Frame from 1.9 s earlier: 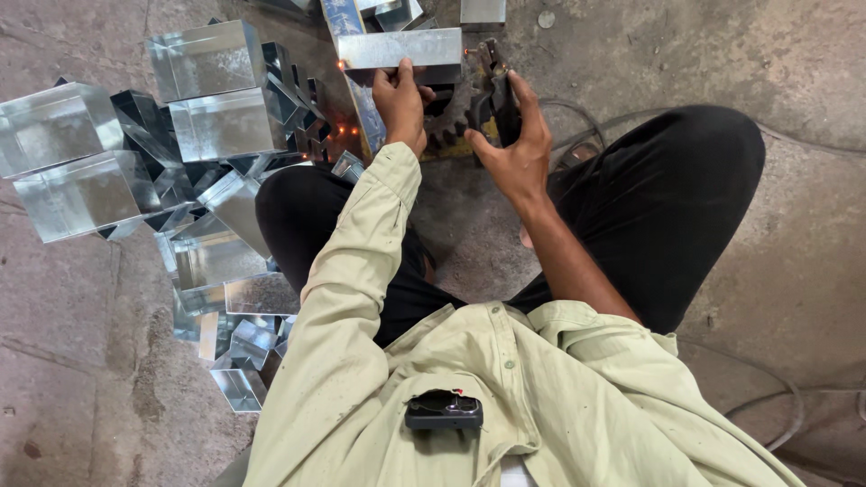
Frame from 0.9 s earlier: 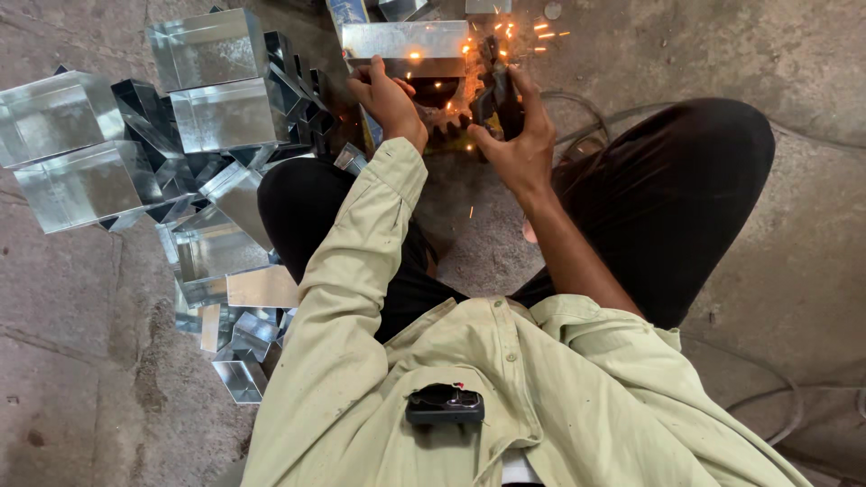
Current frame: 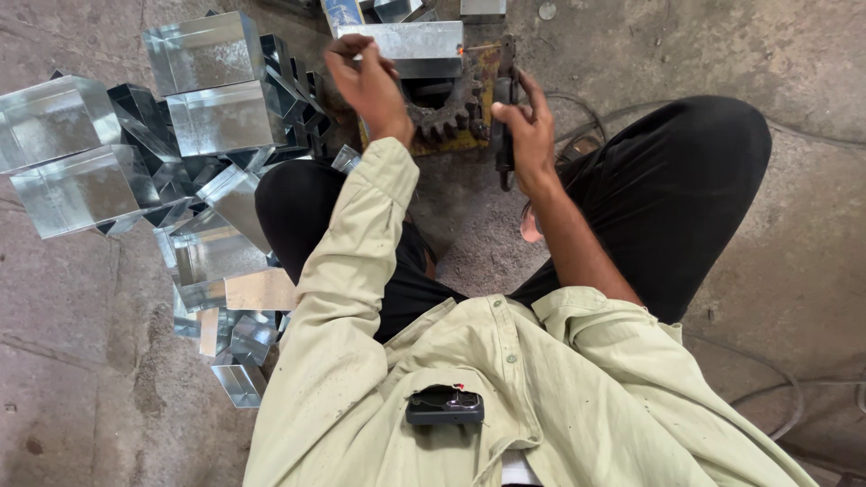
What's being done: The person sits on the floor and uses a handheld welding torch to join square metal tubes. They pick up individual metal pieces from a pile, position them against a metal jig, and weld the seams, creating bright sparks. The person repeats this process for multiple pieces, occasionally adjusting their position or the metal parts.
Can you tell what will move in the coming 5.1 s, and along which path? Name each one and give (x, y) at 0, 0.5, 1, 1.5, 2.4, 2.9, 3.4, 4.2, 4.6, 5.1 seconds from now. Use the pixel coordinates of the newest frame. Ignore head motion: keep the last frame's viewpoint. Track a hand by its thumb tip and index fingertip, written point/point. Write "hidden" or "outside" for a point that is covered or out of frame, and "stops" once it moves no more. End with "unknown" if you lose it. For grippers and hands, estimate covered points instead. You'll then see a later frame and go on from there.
black welding electrode holder: (505, 108) (509, 96) (512, 91) (505, 98) (526, 86) (531, 88) (521, 90) (491, 103) (492, 111) (495, 115)
folded sheet metal box: (260, 291) (260, 291) (260, 291) (260, 291) (260, 291) (260, 291) (260, 291) (260, 291) (197, 347) (148, 371)
left hand: (372, 45)/(363, 39) (333, 22)/(323, 13) (331, 20)/(324, 15) (335, 20)/(326, 16) (332, 34)/(331, 42) (392, 47)/(401, 50) outside (300, 296)/(279, 301) (261, 297)/(250, 313) (213, 310)/(176, 334)
right hand: (499, 113)/(522, 72) (489, 126)/(520, 65) (484, 120)/(525, 64) (478, 126)/(508, 68) (500, 113)/(544, 56) (495, 113)/(547, 59) (488, 118)/(534, 60) (469, 126)/(498, 77) (473, 130)/(499, 85) (473, 128)/(509, 82)

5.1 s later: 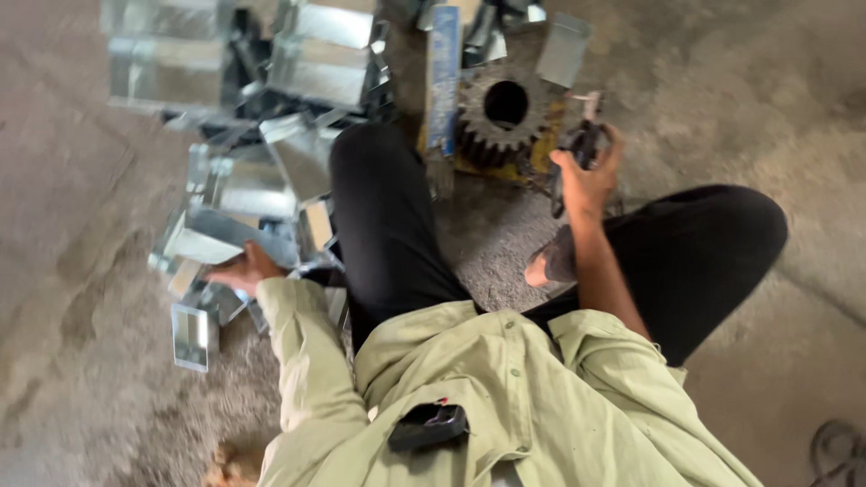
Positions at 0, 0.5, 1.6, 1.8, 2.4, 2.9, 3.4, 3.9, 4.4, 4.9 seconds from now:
black welding electrode holder: (582, 149) (593, 137) (593, 132) (594, 132) (597, 130) (593, 130) (594, 128) (608, 130) (606, 129) (591, 132)
folded sheet metal box: (241, 237) (524, 36) (567, 63) (566, 63) (570, 65) (571, 66) (568, 66) (569, 70) (532, 39) (543, 58)
left hand: (245, 241)/(199, 250) (481, 75)/(499, 18) (477, 50)/(480, 26) (480, 50)/(485, 31) (481, 50)/(486, 36) (481, 51)/(487, 39) (483, 52)/(487, 39) (517, 70)/(513, 38) (501, 49)/(491, 58) (504, 80)/(502, 96)
right hand: (558, 154)/(604, 125) (566, 142)/(614, 122) (560, 140)/(609, 110) (561, 141)/(613, 110) (566, 138)/(618, 108) (562, 140)/(609, 111) (563, 140)/(606, 106) (575, 137)/(629, 110) (572, 138)/(625, 112) (560, 142)/(607, 110)

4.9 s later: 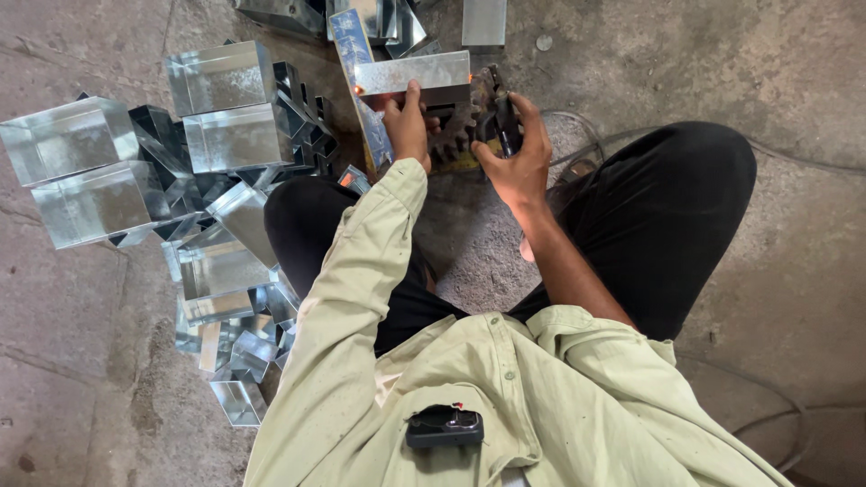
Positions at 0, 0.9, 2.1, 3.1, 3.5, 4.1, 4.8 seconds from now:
folded sheet metal box: (413, 78) (415, 74) (419, 78) (412, 81) (423, 102) stops
left hand: (411, 84)/(416, 99) (388, 94)/(400, 97) (395, 94)/(414, 102) (408, 78)/(420, 79) (426, 135)/(434, 124) (437, 91)/(438, 87) (368, 46)/(366, 36)

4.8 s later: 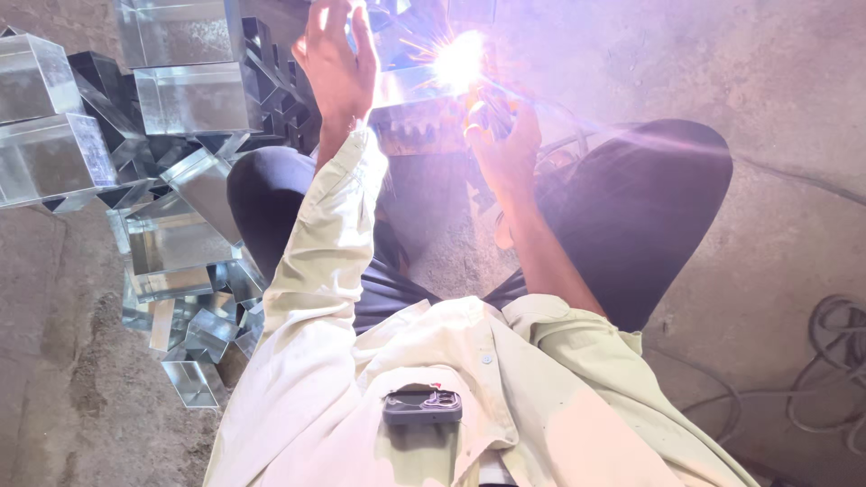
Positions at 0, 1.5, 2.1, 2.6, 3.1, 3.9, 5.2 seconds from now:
black welding electrode holder: (498, 108) (517, 103) (509, 108) (499, 106) (496, 111) (510, 102) (477, 120)
folded sheet metal box: (413, 84) (413, 84) (384, 21) (408, 54) (408, 56) (409, 58) hidden
left hand: (358, 13)/(357, 2) (356, 7)/outside (410, 44)/(381, 41) (405, 56)/(390, 55) (351, 42)/(350, 49) (354, 58)/(362, 56) (126, 88)/(119, 73)
right hand: (474, 126)/(501, 97) (494, 116)/(525, 83) (487, 119)/(523, 79) (478, 124)/(512, 82) (477, 129)/(506, 94) (491, 118)/(519, 85) (461, 134)/(495, 100)

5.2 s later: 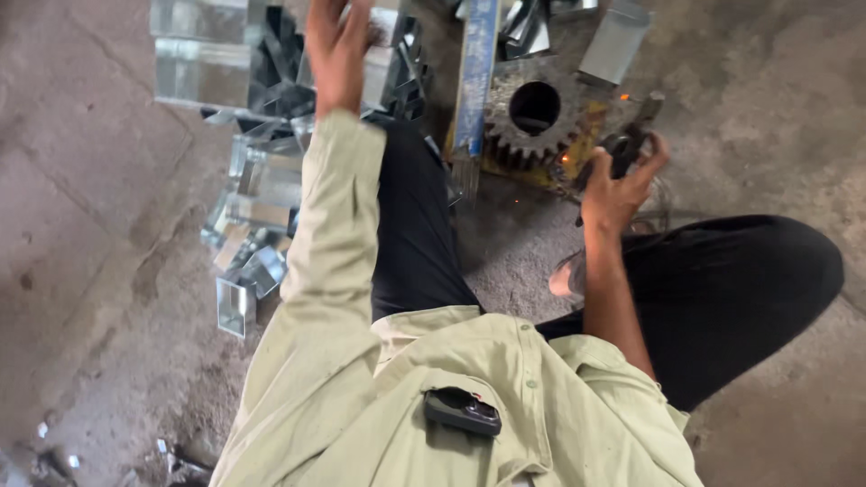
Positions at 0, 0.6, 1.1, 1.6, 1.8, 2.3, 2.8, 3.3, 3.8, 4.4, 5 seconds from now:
black welding electrode holder: (625, 149) (590, 169) (612, 214) (632, 181) (613, 188) (624, 166) (630, 153) (623, 152) (631, 150) (624, 157) (621, 163)
folded sheet metal box: hidden hidden hidden hidden (348, 58) (533, 109) (556, 80) (556, 88) (554, 90) (559, 92) (550, 92)
left hand: outside (318, 210)/(298, 205) (335, 159)/(310, 166) unknown
right hand: (604, 155)/(652, 137) (574, 163)/(610, 154) (646, 180)/(625, 187) (619, 169)/(630, 162) (598, 181)/(619, 175) (588, 172)/(633, 162) (589, 168)/(650, 143) (584, 170)/(645, 134) (586, 168)/(650, 135) (586, 173)/(644, 136) (581, 177)/(634, 135)

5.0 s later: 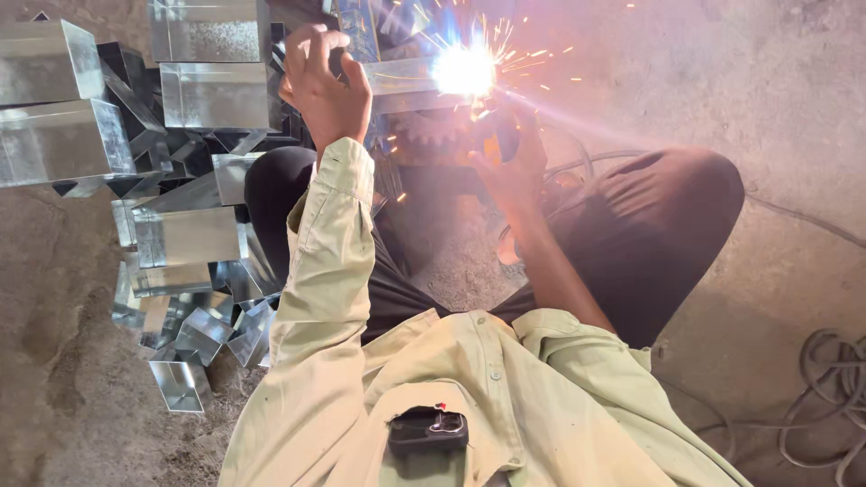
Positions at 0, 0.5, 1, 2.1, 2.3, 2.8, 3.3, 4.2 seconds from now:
black welding electrode holder: (505, 130) (528, 111) (529, 112) (520, 112) (516, 114) (516, 118) (519, 118) (532, 109)
folded sheet metal box: (410, 84) (418, 78) (415, 70) (454, 78) (454, 78) (454, 78) (454, 78) (429, 51)
left hand: (349, 61)/(345, 43) (372, 65)/(376, 87) (422, 70)/(425, 72) (393, 9)/outside (394, 22)/outside (409, 44)/(412, 20) (418, 41)/(418, 14) (434, 91)/(437, 81)
right hand: (474, 155)/(505, 99) (492, 136)/(544, 91) (493, 137)/(548, 92) (486, 135)/(533, 94) (483, 137)/(529, 95) (483, 139)/(526, 98) (487, 138)/(526, 96) (495, 131)/(548, 93)

